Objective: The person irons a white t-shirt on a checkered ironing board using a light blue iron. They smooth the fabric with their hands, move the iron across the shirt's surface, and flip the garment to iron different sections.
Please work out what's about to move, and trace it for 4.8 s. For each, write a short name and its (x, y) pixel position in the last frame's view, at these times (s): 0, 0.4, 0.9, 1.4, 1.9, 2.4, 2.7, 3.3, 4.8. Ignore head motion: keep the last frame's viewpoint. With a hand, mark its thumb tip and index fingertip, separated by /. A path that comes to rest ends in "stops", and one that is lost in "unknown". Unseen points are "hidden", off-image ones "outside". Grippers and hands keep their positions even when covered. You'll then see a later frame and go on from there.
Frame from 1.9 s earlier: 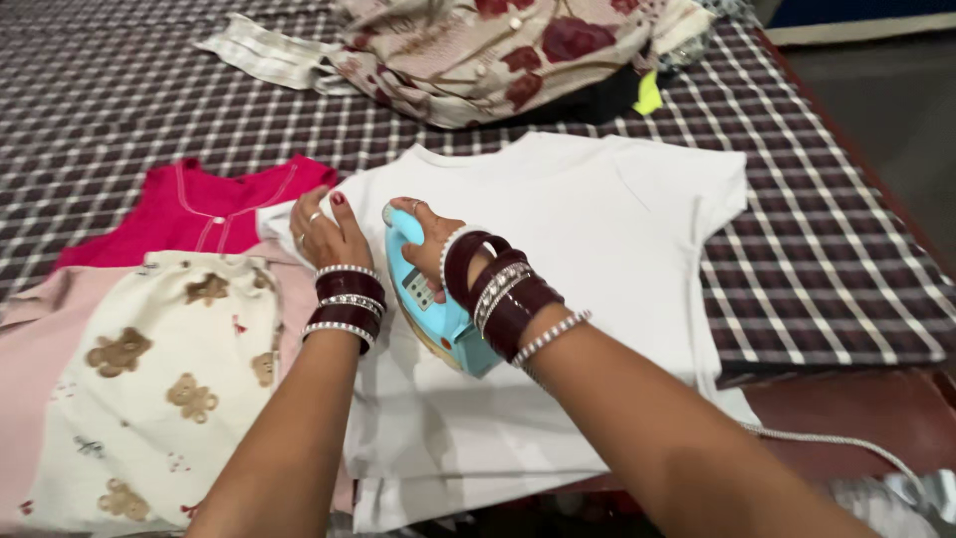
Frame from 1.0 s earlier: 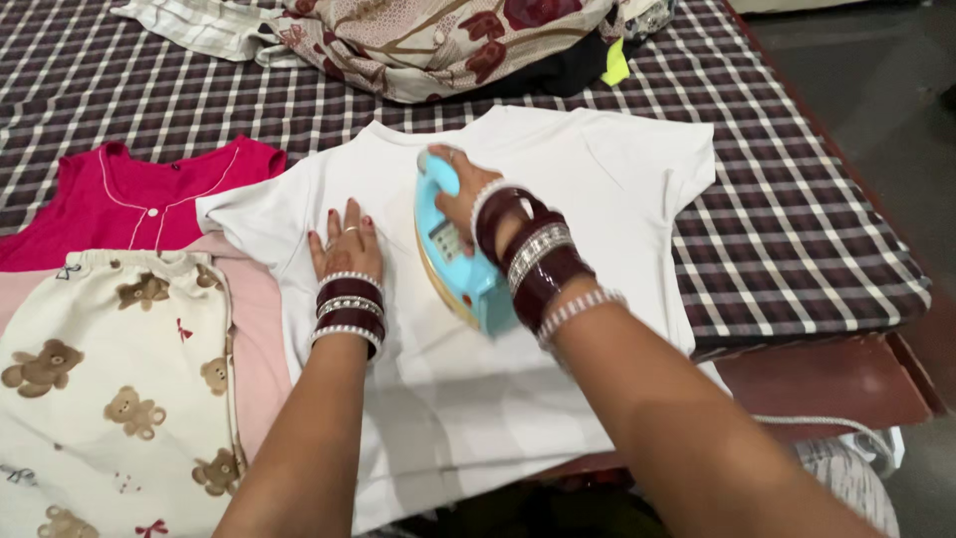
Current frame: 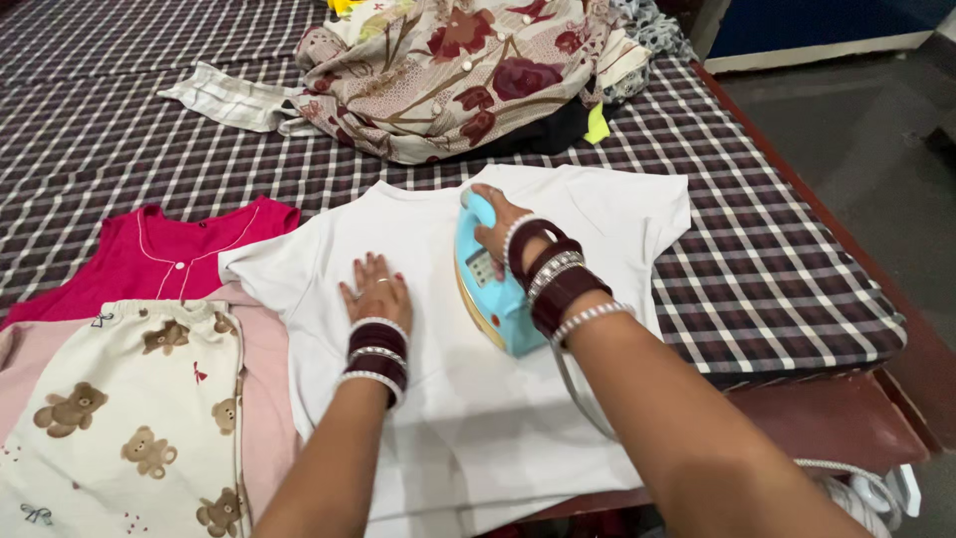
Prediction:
light blue iron: (493, 279) (528, 289) (547, 275) (547, 253) (599, 279) (599, 257) (616, 263) (652, 263) (759, 228)
left hand: (398, 277)/(379, 254) (448, 266)/(420, 236) (465, 272)/(451, 237) (472, 269)/(456, 235) (503, 258)/(496, 224) (513, 262)/(498, 227) (518, 256)/(499, 223) (539, 256)/(520, 221) (564, 260)/(550, 225)
right hand: (478, 233)/(477, 188) (513, 241)/(510, 192) (537, 230)/(537, 182) (541, 208)/(543, 163) (590, 236)/(592, 188) (591, 214)/(589, 167) (606, 218)/(606, 174) (645, 222)/(644, 173) (699, 265)/(663, 224)

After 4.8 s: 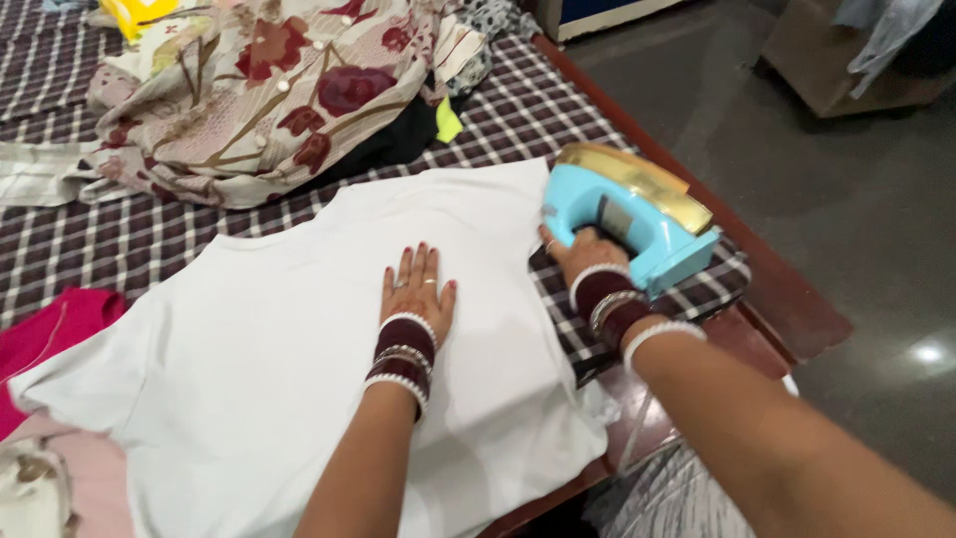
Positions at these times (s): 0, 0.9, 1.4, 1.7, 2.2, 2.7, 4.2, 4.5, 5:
white t-shirt: (344, 366) (341, 372) (344, 400) (285, 343) (241, 313) (289, 320) (261, 341) (275, 344) (266, 345)
left hand: (452, 286)/(433, 251) (493, 320)/(535, 263) (230, 230)/(225, 215) outside outside outside/(0, 315) outside/(75, 516) (169, 436)/(152, 426) (344, 338)/(305, 307)
right hand: (584, 262)/(543, 227) (508, 322)/(520, 309) (388, 303)/(389, 272) (387, 145)/(395, 128) (393, 179)/(417, 145) (412, 140)/(438, 136) (515, 323)/(492, 299) (447, 346)/(443, 332) (436, 316)/(444, 272)

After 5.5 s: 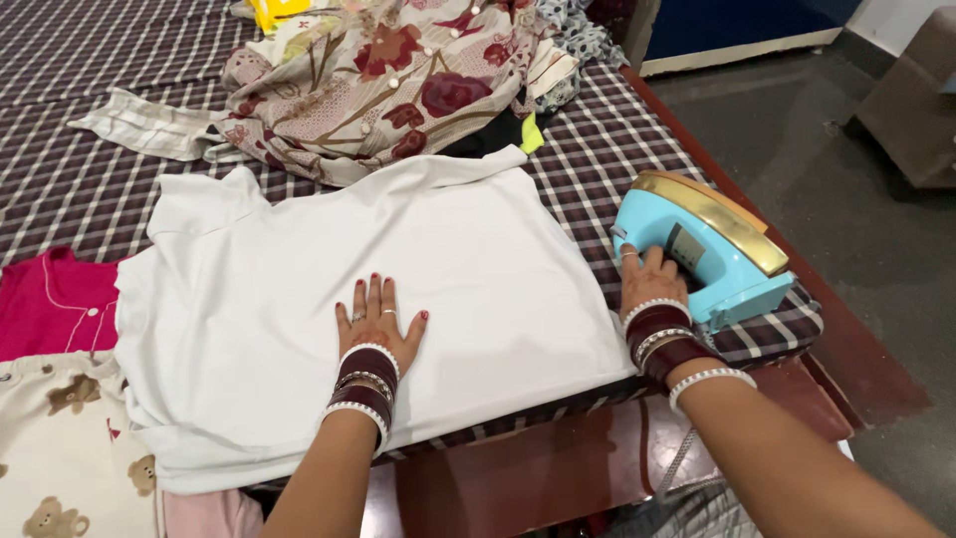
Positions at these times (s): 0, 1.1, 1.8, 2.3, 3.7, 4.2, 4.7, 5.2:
light blue iron: (699, 251) (515, 271) (510, 274) (510, 274) (500, 265) stops
left hand: (423, 313)/(387, 278) (384, 290)/(359, 268) (402, 292)/(375, 274) (404, 290)/(377, 274) (412, 297)/(390, 272) stops
right hand: (634, 287)/(633, 253) (472, 226)/(497, 203) (473, 234)/(488, 206) (465, 236)/(492, 199) (607, 290)/(628, 292) (594, 300)/(593, 292) (652, 291)/(648, 279) (600, 273)/(598, 277)

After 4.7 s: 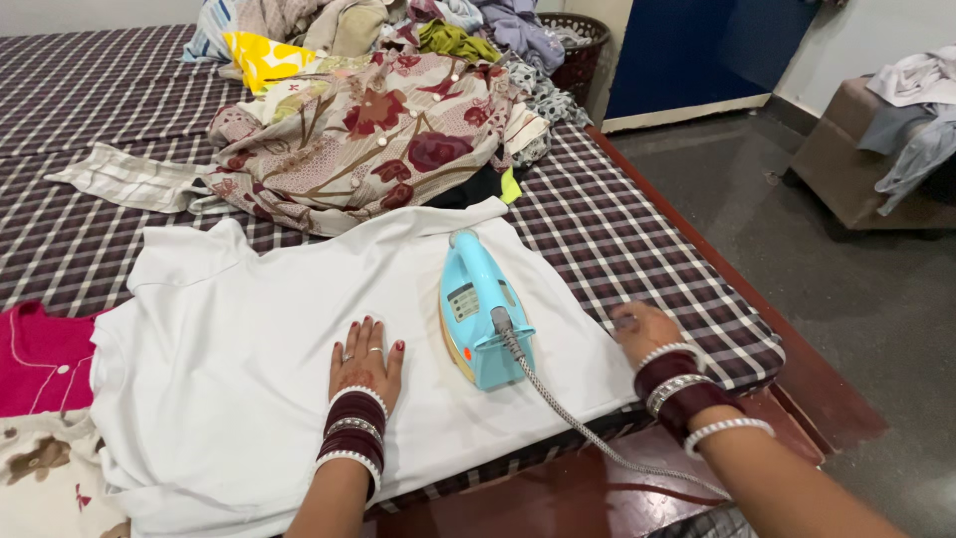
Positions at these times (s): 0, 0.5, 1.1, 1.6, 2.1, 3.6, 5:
light blue iron: (481, 311) (481, 311) (481, 311) (475, 317) (531, 334) (488, 326) (488, 377)
left hand: (398, 344)/(376, 321) (397, 347)/(374, 324) (395, 346)/(374, 322) (396, 346)/(377, 323) (404, 352)/(377, 323) (407, 330)/(395, 302) (376, 360)/(357, 328)
right hand: (621, 333)/(617, 322) (573, 318)/(571, 322) (722, 286)/(750, 220) (456, 267)/(476, 264) (520, 285)/(525, 250) (467, 306)/(455, 253) (476, 360)/(445, 299)

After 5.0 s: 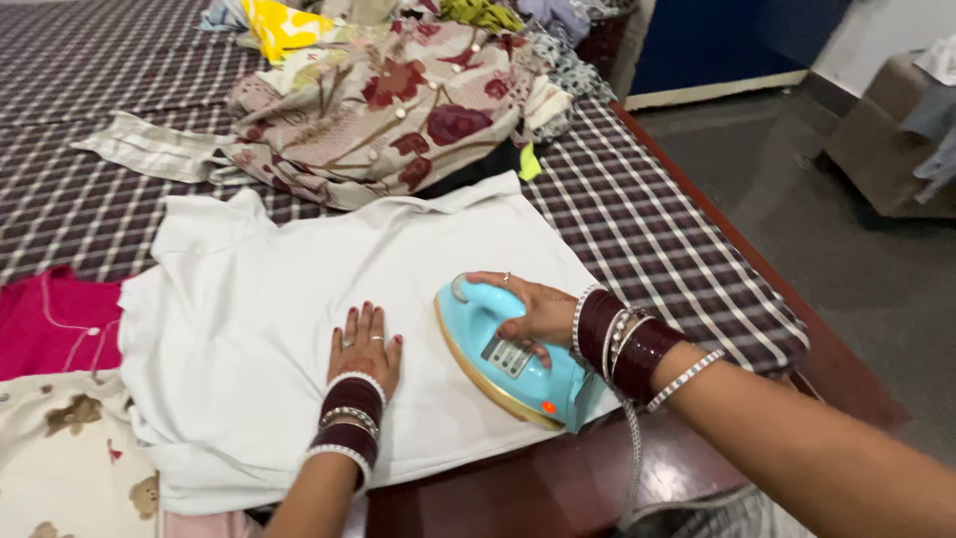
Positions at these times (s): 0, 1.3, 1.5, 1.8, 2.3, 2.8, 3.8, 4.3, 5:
light blue iron: (511, 356) (407, 349) (415, 390) (455, 374) (466, 369) (524, 357) (560, 334) (532, 363) (459, 275)
left hand: (394, 338)/(375, 307) (419, 328)/(391, 302) (430, 375)/(418, 353) (482, 345)/(441, 323) (495, 346)/(454, 327) (558, 332)/(514, 316) (546, 268)/(540, 266) (382, 322)/(365, 304) (379, 327)/(353, 299)
right hand: (500, 338)/(467, 277) (593, 325)/(595, 292) (600, 315)/(596, 286) (610, 314)/(609, 285) (629, 320)/(624, 288) (664, 312)/(673, 288) (574, 244)/(584, 258) (515, 340)/(495, 278) (435, 226)/(447, 189)

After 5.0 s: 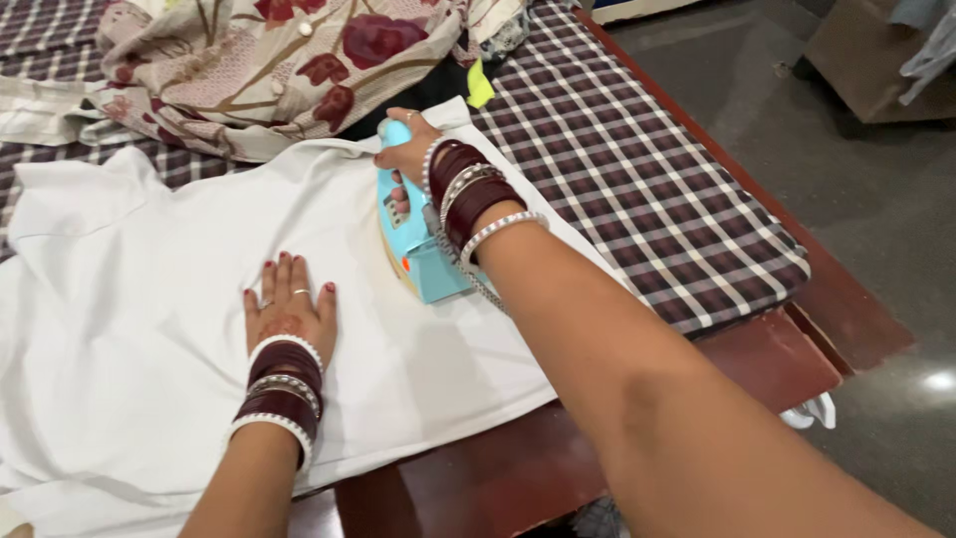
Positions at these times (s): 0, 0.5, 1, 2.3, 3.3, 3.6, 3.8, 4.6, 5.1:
light blue iron: (415, 221) (414, 262) (383, 231) (309, 246) (290, 271) (282, 278) (254, 253) (322, 304) (274, 328)
white t-shirt: (284, 306) (284, 306) (290, 283) (267, 320) stops
left hand: (327, 289)/(294, 258) (271, 246)/(259, 214) (232, 212)/(207, 186) (219, 274)/(190, 252) (214, 306)/(200, 284) (212, 301)/(186, 288) (212, 299)/(180, 287) (240, 301)/(209, 277) (159, 299)/(174, 279)
right hand: (378, 164)/(390, 116) (376, 229)/(354, 170) (348, 208)/(322, 153) (289, 219)/(248, 162) (277, 254)/(213, 186) (267, 256)/(211, 196) (242, 224)/(192, 168) (307, 295)/(252, 220) (213, 311)/(205, 233)

